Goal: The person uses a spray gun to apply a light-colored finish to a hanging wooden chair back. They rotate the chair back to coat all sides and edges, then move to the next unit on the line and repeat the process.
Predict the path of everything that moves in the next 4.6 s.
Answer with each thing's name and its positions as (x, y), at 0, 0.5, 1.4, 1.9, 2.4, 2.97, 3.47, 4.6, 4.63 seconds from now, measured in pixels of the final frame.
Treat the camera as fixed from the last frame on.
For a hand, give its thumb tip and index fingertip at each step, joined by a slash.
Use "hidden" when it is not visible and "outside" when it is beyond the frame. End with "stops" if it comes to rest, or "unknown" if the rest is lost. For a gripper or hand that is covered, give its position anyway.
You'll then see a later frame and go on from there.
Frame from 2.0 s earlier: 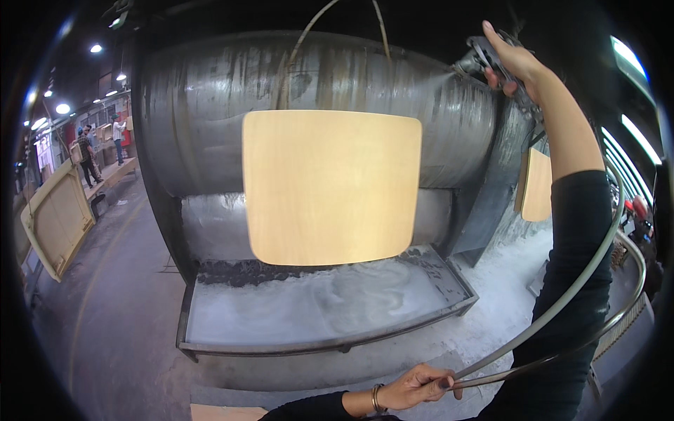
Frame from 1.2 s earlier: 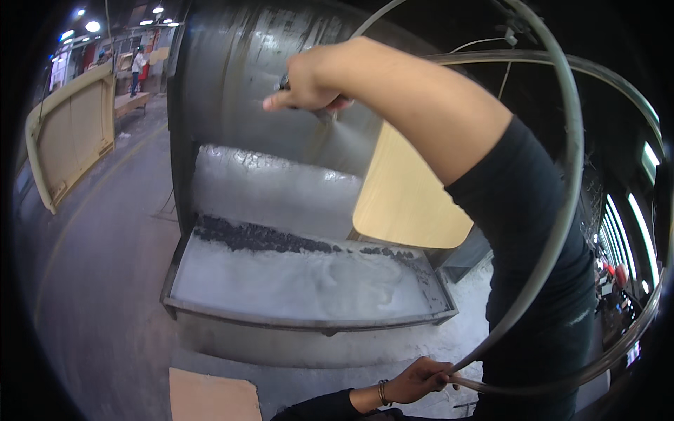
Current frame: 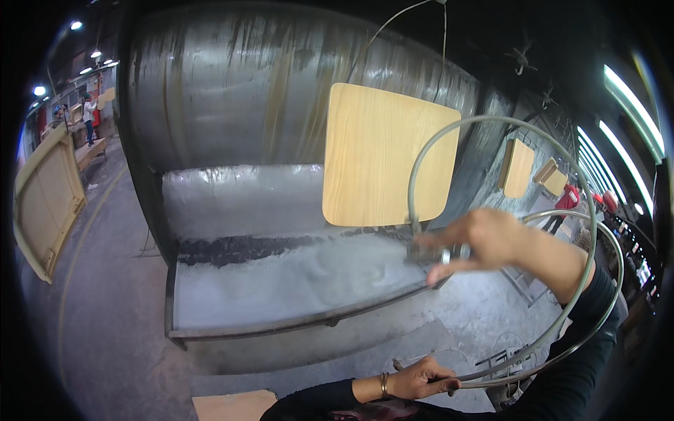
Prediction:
metal spray gun: (434, 253) (454, 250) (509, 195) (535, 202) (520, 191) (487, 309) (511, 305) (483, 274) (471, 275)
grey spray hoses: (588, 274) (589, 272) (618, 266) (611, 250) (593, 232) (533, 321) (545, 323) (473, 319) (462, 319)
light wooden chair panel: (390, 156) (390, 156) (390, 156) (390, 156) (390, 156) (390, 156) (405, 167) (436, 153) (436, 152)
left hand: (455, 387)/(448, 392) (464, 388)/(456, 396) (499, 357)/(490, 368) (518, 331)/(511, 343) (464, 254)/(465, 246) (379, 56)/(379, 68) (414, 71)/(416, 73) (500, 125)/(491, 114) (498, 125)/(490, 112)
right hand: (438, 276)/(424, 227) (455, 263)/(449, 228) (507, 216)/(507, 179) (532, 224)/(532, 193) (517, 206)/(518, 180) (495, 307)/(485, 312) (522, 304)/(507, 310) (493, 273)/(484, 269) (482, 276)/(474, 268)

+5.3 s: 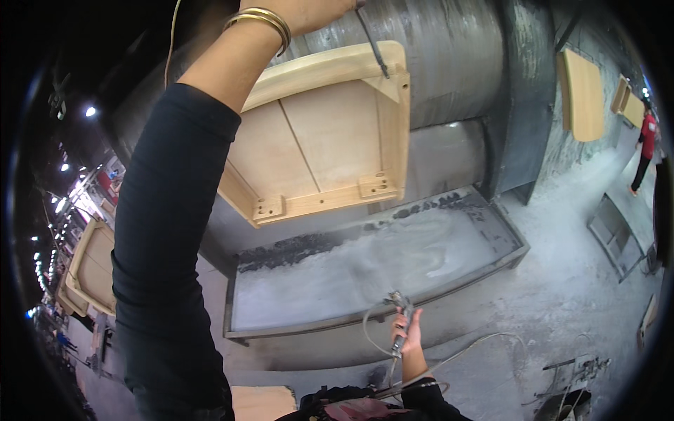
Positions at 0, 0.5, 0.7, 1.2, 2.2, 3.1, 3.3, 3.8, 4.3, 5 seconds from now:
metal spray gun: (401, 316) (446, 322) (484, 305) (463, 285) (320, 288) (294, 299) (305, 297) (434, 291) (444, 302) (148, 206)
grey spray hoses: (379, 347) (494, 383) (540, 373) (537, 390) outside outside outside (379, 413) hidden hidden
light wooden chair panel: (314, 137) (307, 148) (294, 135) stops
right hand: (424, 309)/(402, 308) (477, 319)/(443, 328) (504, 310)/(475, 314) (494, 270)/(466, 289) (296, 286)/(340, 296) (272, 310)/(313, 308) (275, 304)/(333, 308) (471, 313)/(428, 297) (419, 313)/(466, 297) (93, 209)/(179, 229)

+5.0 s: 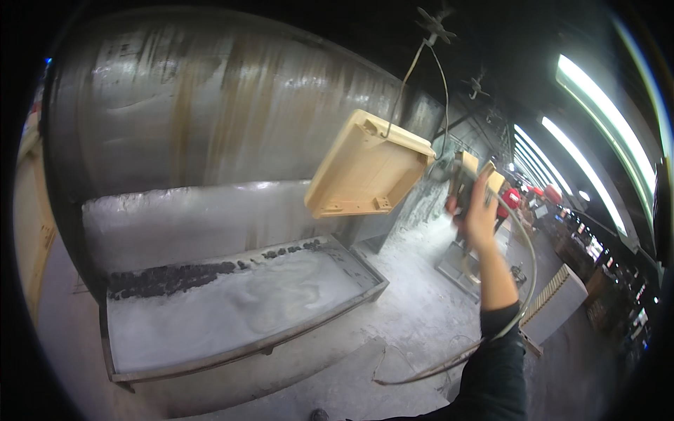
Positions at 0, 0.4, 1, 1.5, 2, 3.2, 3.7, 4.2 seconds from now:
metal spray gun: (461, 185) (487, 120) (343, 82) (376, 95) (387, 282) (371, 312) (409, 269) (484, 249)
grey spray hoses: (521, 310) (522, 214) (550, 238) (558, 267) (485, 311) (386, 348) (403, 319) (489, 316)
left hand: (253, 395)/(254, 398) (272, 367)/(273, 370) (256, 380)/(258, 383) (230, 414)/(233, 416) (242, 382)/(244, 384) outside/(285, 416) (281, 404)/(266, 398) (303, 384)/(287, 381)
right hand: (480, 180)/(458, 196) (478, 104)/(485, 131) (307, 88)/(353, 92) (343, 106)/(390, 111) (382, 288)/(385, 279) (375, 313)/(375, 311) (416, 274)/(412, 262) (492, 249)/(477, 249)

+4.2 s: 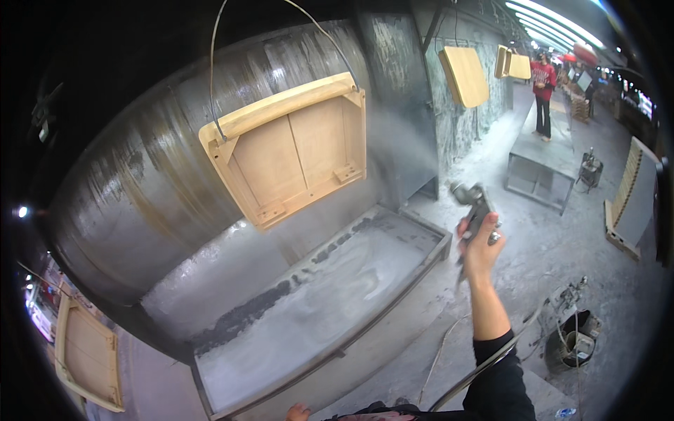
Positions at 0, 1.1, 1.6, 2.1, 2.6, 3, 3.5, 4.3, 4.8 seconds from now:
metal spray gun: (475, 208) (259, 413) (208, 406) (112, 376) (253, 409) (278, 418) (261, 414) (277, 419) (296, 397)
grey spray hoses: (495, 358) (282, 393) outside (141, 387) outside outside outside outside outside
light wooden chair panel: (88, 353) (88, 353) (92, 350) (90, 343) (92, 340) (93, 336) (99, 344) (101, 321) (104, 326)
left hand: (314, 407)/(305, 404) outside (108, 393)/(91, 393) (111, 394)/(95, 396) (107, 387)/(94, 389) (111, 380)/(96, 383) (128, 383)/(109, 375) (141, 349)/(114, 337) (164, 345)/(148, 333)
right hand: (489, 206)/(465, 210) (257, 415)/outside (205, 407)/(214, 413) (105, 376)/(116, 385) (245, 410)/(260, 419) (273, 417)/outside (256, 415)/outside (276, 417)/outside (292, 398)/(296, 409)

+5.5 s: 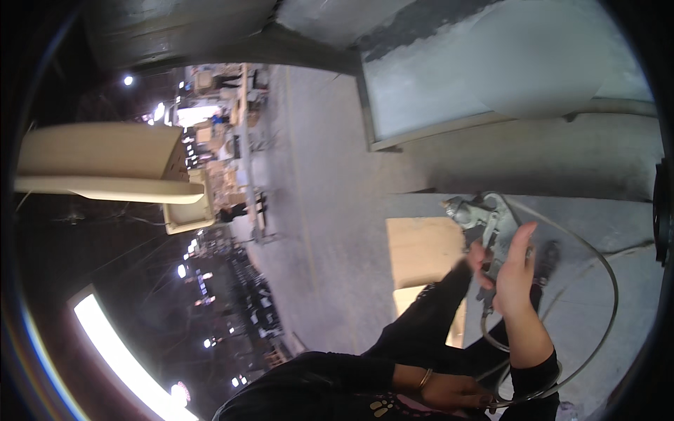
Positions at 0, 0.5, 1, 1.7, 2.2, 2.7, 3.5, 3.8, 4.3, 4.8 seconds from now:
metal spray gun: (491, 229) (304, 182) hidden hidden hidden (131, 238) (124, 355) (145, 413) (92, 380) hidden
grey spray hoses: (609, 321) (429, 234) hidden hidden (116, 414) (91, 346) hidden hidden hidden hidden
left hand: (485, 400)/(484, 408) (390, 327)/(416, 343) outside unknown
right hand: (535, 217)/(484, 247) (324, 155)/(302, 186) unknown

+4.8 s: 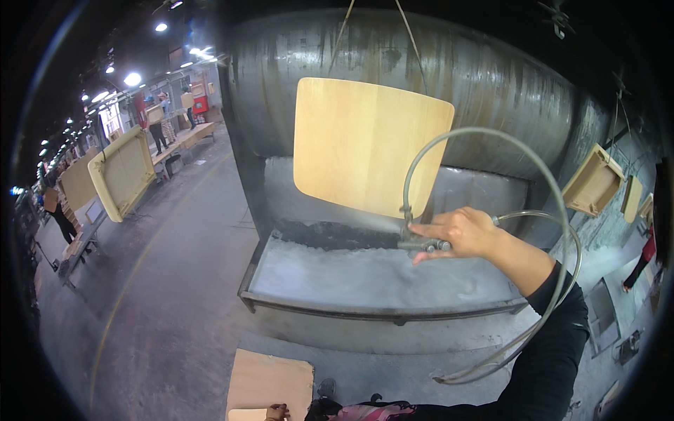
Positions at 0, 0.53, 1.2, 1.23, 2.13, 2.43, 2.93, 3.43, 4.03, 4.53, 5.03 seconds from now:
metal spray gun: (423, 242) (479, 261) (541, 169) (539, 173) (460, 293) (461, 297) (511, 339) (518, 377) (532, 400) (551, 354) (559, 322)
grey spray hoses: (563, 279) (597, 315) (623, 298) (624, 299) (595, 295) (554, 329) outside outside outside (548, 419) (553, 371)
light wooden chair panel: (371, 147) (371, 147) (371, 147) (371, 147) (371, 147) (371, 147) (396, 145) (452, 174) (462, 153) (450, 140) (447, 155)
left hand: (288, 402)/(288, 405) (297, 410)/(298, 413) (292, 403)/(293, 404) (292, 402)/(293, 404) (285, 290)/(285, 286) (294, 158)/(298, 160) (310, 150)/(326, 153) (389, 201)/(395, 195) (466, 187)/(460, 179) (476, 164)/(470, 155) (501, 223)/(499, 210)
right hand: (424, 258)/(414, 222) (481, 281)/(482, 239) (523, 206)/(536, 165) (522, 212)/(536, 171) (459, 317)/(461, 268) (453, 319)/(466, 285) (515, 343)/(500, 345) (523, 378)/(505, 385) (538, 401)/(521, 403) (560, 354)/(543, 358) (569, 320)/(556, 324)

